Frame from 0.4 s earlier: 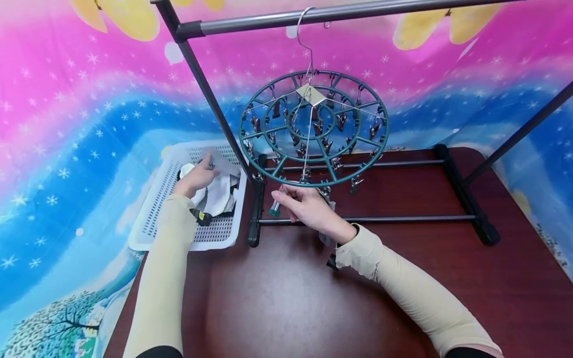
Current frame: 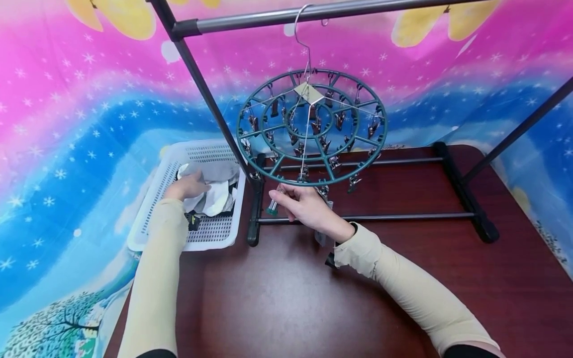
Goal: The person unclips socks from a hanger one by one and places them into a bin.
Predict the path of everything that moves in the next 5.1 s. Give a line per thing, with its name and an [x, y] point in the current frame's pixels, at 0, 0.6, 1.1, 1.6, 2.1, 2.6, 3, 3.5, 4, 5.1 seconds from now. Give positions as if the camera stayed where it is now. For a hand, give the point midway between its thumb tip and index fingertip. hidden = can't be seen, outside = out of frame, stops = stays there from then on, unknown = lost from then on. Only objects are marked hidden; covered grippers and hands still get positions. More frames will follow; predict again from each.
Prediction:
gray ankle sock: [321, 237] [321, 237] [321, 237] [321, 237] [321, 237] [321, 237] [324, 226] [282, 229] [265, 237] [261, 237]
left hand: [208, 175] [199, 179] [198, 183] [201, 180] [230, 184] [301, 218] [314, 222] [274, 218] [259, 225] [254, 227]
right hand: [277, 199] [276, 200] [275, 202] [270, 233] [341, 161] [357, 155] [351, 164] [340, 176] [326, 184] [276, 200]

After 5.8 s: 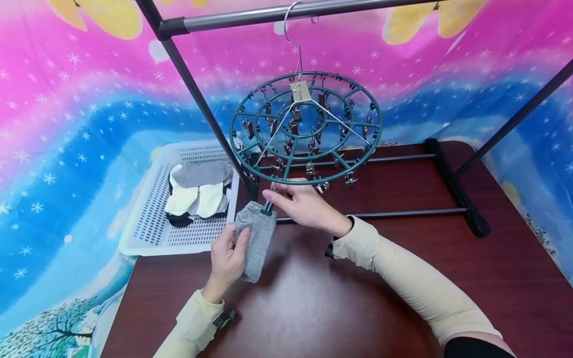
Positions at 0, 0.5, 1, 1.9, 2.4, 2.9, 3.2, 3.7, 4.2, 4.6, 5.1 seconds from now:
gray ankle sock: [256, 239] [254, 242] [234, 236] [195, 202] [197, 205] [204, 201] [203, 201] [205, 201] stops
left hand: [250, 229] [247, 232] [226, 224] [205, 188] [214, 194] [212, 191] [211, 190] [209, 193] [201, 197] stops

